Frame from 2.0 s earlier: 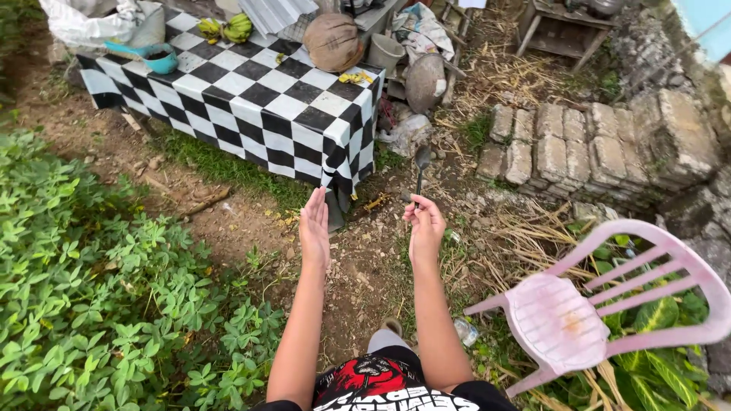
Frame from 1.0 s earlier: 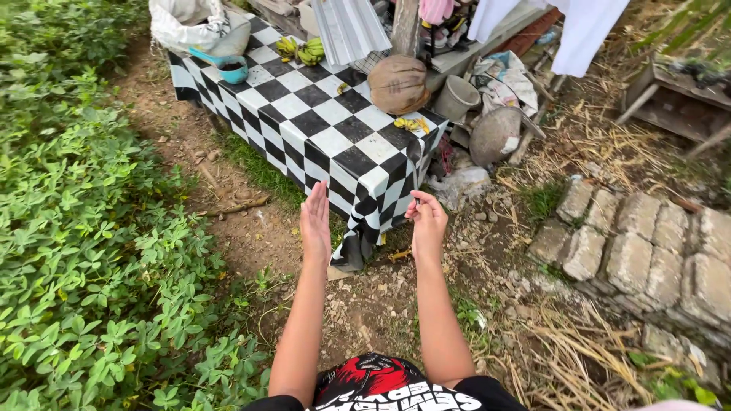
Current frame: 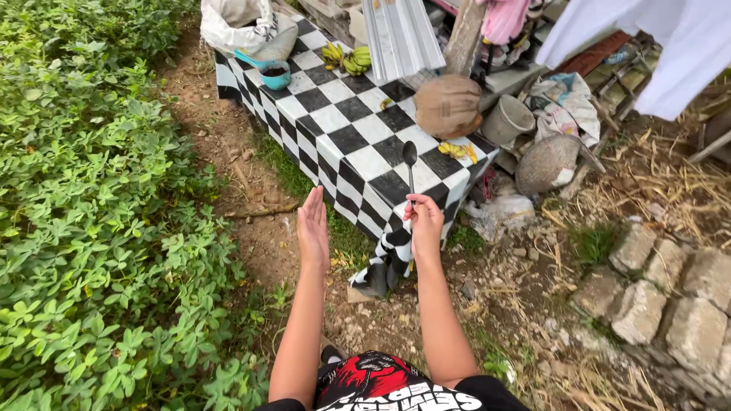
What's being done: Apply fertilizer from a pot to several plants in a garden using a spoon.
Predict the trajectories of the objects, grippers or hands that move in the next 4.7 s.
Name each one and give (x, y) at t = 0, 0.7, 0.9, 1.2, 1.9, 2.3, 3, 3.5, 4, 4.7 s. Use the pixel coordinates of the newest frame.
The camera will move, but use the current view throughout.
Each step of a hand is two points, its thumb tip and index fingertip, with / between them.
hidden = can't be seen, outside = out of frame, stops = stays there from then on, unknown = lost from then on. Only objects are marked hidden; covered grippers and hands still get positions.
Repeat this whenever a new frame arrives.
black spoon: (411, 174) (294, 129) (267, 123) (238, 90) (235, 51) (223, 17) (258, 13) (298, 1) outside (321, 14)
left hand: (299, 206)/(314, 187) (194, 181)/(207, 162) (179, 178)/(191, 160) (149, 144)/(160, 128) (161, 85)/(173, 75) (141, 35)/(155, 29) (179, 20)/(194, 16) outside outside outside
right hand: (416, 203)/(407, 197) (309, 153)/(301, 151) (285, 144)/(277, 142) (257, 111)/(249, 111) (251, 69)/(244, 69) (236, 38)/(230, 38) (265, 32)/(260, 30) (300, 18)/(296, 16) (304, 14)/(301, 11) (313, 28)/(319, 24)

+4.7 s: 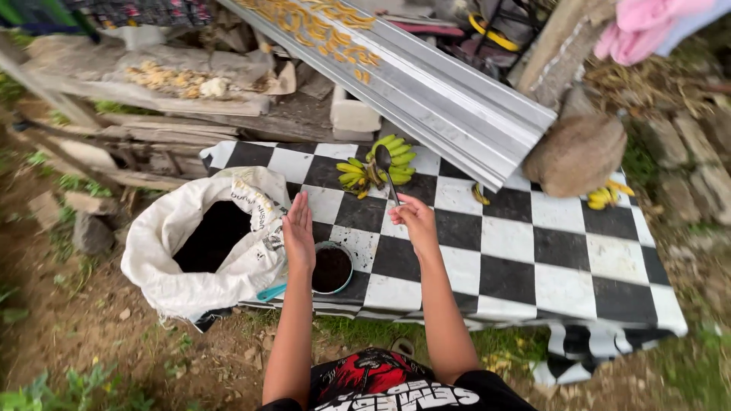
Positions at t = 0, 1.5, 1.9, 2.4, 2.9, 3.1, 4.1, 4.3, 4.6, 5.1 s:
black spoon: (388, 180) (352, 294) (349, 287) (358, 292) (354, 279) (348, 262) (359, 301) (361, 298) (361, 296) (362, 279)
left hand: (282, 215)/(299, 194) (275, 300)/(294, 280) (277, 297)/(294, 279) (291, 281)/(312, 267) (269, 264)/(292, 248) (257, 242)/(279, 223) (284, 280)/(305, 267) (287, 281)/(308, 268) (283, 275)/(307, 263) (276, 252)/(302, 237)
right hand: (398, 210)/(396, 197) (359, 295)/(359, 289) (354, 287)/(354, 284) (376, 296)/(373, 292) (378, 279)/(369, 280) (379, 264)/(369, 262) (382, 302)/(375, 302) (384, 301)/(376, 301) (384, 299)/(377, 298) (385, 288)/(375, 284)

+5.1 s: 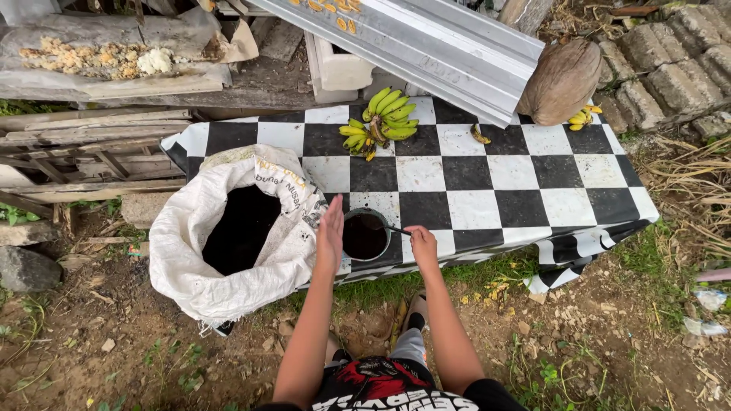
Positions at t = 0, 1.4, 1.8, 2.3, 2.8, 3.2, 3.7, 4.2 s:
black spoon: (389, 227) (426, 199) (454, 200) (534, 213) (633, 218) outside outside outside
left hand: (321, 214)/(336, 196) (336, 207)/(349, 192) (363, 206)/(376, 193) (442, 194)/(455, 186) (544, 176)/(556, 174) (628, 190)/(643, 195) outside outside
right hand: (414, 230)/(404, 229) (451, 221)/(441, 211) (476, 227)/(467, 215) (555, 240)/(547, 231) (639, 248)/(632, 240) (715, 301)/(712, 293) outside outside

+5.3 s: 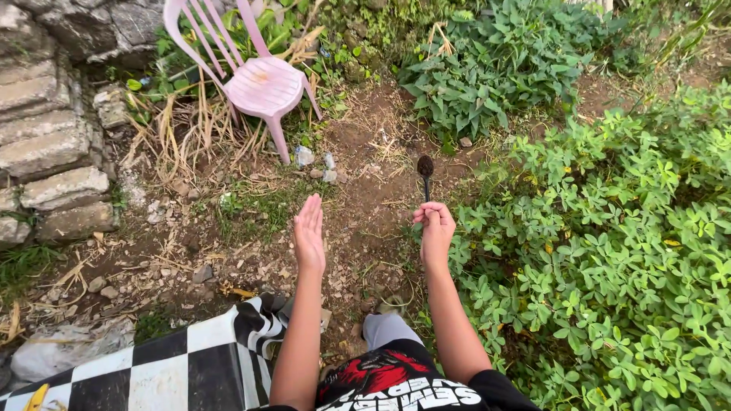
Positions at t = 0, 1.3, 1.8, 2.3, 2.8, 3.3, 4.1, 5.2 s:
black spoon: (426, 184) (502, 118) (495, 71) (508, 64) (543, 38) (586, 6) outside outside
left hand: (295, 213)/(311, 194) (386, 104)/(401, 100) (387, 40)/(405, 42) (402, 30)/(420, 33) (442, 5)/(457, 7) outside outside outside
right hand: (429, 209)/(423, 207) (497, 140)/(494, 135) (489, 93)/(486, 88) (500, 84)/(496, 80) (535, 57)/(531, 52) (578, 26)/(574, 21) (638, 2)/outside outside

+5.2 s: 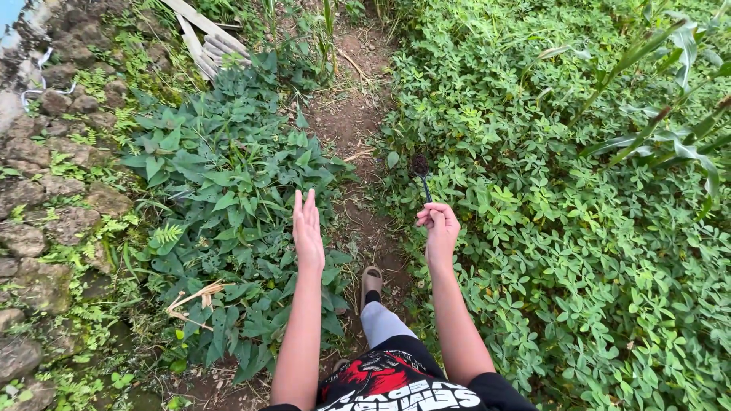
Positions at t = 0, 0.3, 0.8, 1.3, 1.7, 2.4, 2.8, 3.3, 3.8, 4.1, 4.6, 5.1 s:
black spoon: (425, 184) (423, 159) (443, 100) (464, 83) (455, 66) (414, 2) outside outside outside outside outside outside
left hand: (298, 211)/(296, 190) (301, 182)/(298, 163) (332, 113)/(333, 100) (362, 87)/(364, 77) (362, 75)/(359, 64) (332, 14)/(334, 9) (328, 7)/(329, 1) outside outside outside outside outside
right hand: (434, 208)/(427, 204) (431, 183)/(425, 180) (448, 123)/(442, 120) (468, 104)/(462, 100) (460, 86)/(455, 83) (419, 22)/(415, 19) (413, 14)/(408, 12) outside outside outside outside outside

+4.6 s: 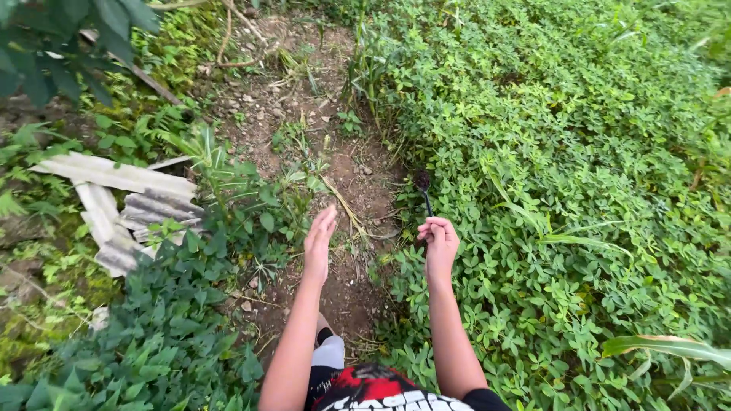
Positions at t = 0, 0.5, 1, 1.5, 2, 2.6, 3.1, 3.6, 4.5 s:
black spoon: (426, 199) (401, 134) (395, 122) (404, 88) (437, 60) (455, 62) (426, 23) (394, 6) outside
left hand: (323, 220)/(332, 205) (291, 145)/(292, 131) (293, 126)/(299, 116) (316, 91)/(321, 83) (365, 64)/(369, 59) (375, 48)/(384, 49) (348, 13)/(359, 12) (324, 5)/(334, 7) outside
right hand: (435, 220)/(429, 216) (408, 155)/(402, 152) (401, 143)/(396, 139) (409, 107)/(404, 104) (441, 78)/(436, 75) (457, 76)/(460, 70) (429, 37)/(431, 32) (396, 19)/(399, 14) (401, 3)/outside

